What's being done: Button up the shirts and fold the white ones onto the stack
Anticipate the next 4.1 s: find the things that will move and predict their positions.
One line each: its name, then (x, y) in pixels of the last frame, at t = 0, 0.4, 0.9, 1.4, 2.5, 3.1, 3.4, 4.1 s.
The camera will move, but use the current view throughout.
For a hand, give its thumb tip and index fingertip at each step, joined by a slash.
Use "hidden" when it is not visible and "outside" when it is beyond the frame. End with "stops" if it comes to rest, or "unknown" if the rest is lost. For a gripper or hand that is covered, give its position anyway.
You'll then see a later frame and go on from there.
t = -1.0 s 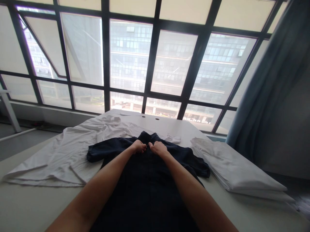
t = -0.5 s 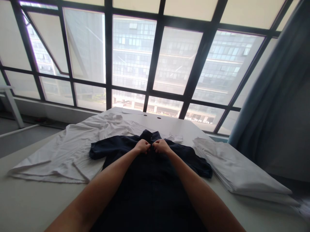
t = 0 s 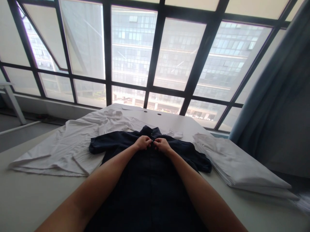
left hand: (152, 141)/(151, 144) (151, 141)/(151, 144) (152, 138)/(151, 145) (151, 141)/(151, 144) (152, 141)/(152, 142) (151, 142)/(151, 141) (148, 137)/(149, 138) (152, 136)/(151, 137)
right hand: (153, 142)/(153, 142) (153, 142)/(153, 141) (152, 142)/(151, 139) (153, 142)/(152, 141) (153, 142)/(154, 143) (154, 135)/(155, 137) (150, 138)/(153, 138) (154, 136)/(155, 137)

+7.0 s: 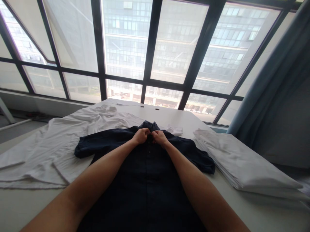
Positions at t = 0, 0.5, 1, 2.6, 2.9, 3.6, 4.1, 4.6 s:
left hand: (149, 132)/(150, 136) (151, 136)/(151, 138) (144, 132)/(151, 129) (142, 131)/(142, 130) (144, 131)/(141, 133) (146, 128)/(143, 125) (145, 122)/(144, 121) (141, 127)/(143, 126)
right hand: (152, 133)/(152, 136) (156, 132)/(154, 124) (154, 131)/(159, 137) (160, 124)/(160, 130) (161, 124)/(159, 129) (146, 130)/(147, 130) (145, 132)/(147, 129) (146, 132)/(149, 132)

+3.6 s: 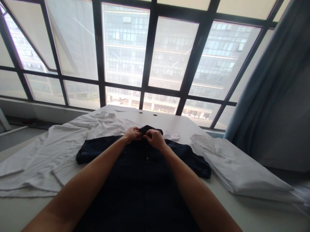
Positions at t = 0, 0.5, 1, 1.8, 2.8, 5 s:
left hand: (144, 134)/(141, 131) (143, 128)/(142, 127) (139, 133)/(141, 132) (138, 132)/(141, 134) (153, 144)/(154, 144) unknown
right hand: (144, 136)/(145, 136) (143, 138)/(145, 135) (143, 137)/(147, 138) (157, 134)/(158, 139) (155, 132)/(155, 131) (192, 155)/(193, 155)

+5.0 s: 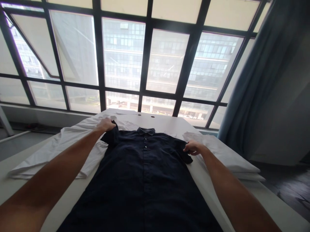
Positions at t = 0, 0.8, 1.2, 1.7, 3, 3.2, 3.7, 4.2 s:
right hand: (182, 148)/(184, 148) (149, 148)/(151, 146) (148, 154)/(150, 151) (148, 155)/(151, 156) unknown

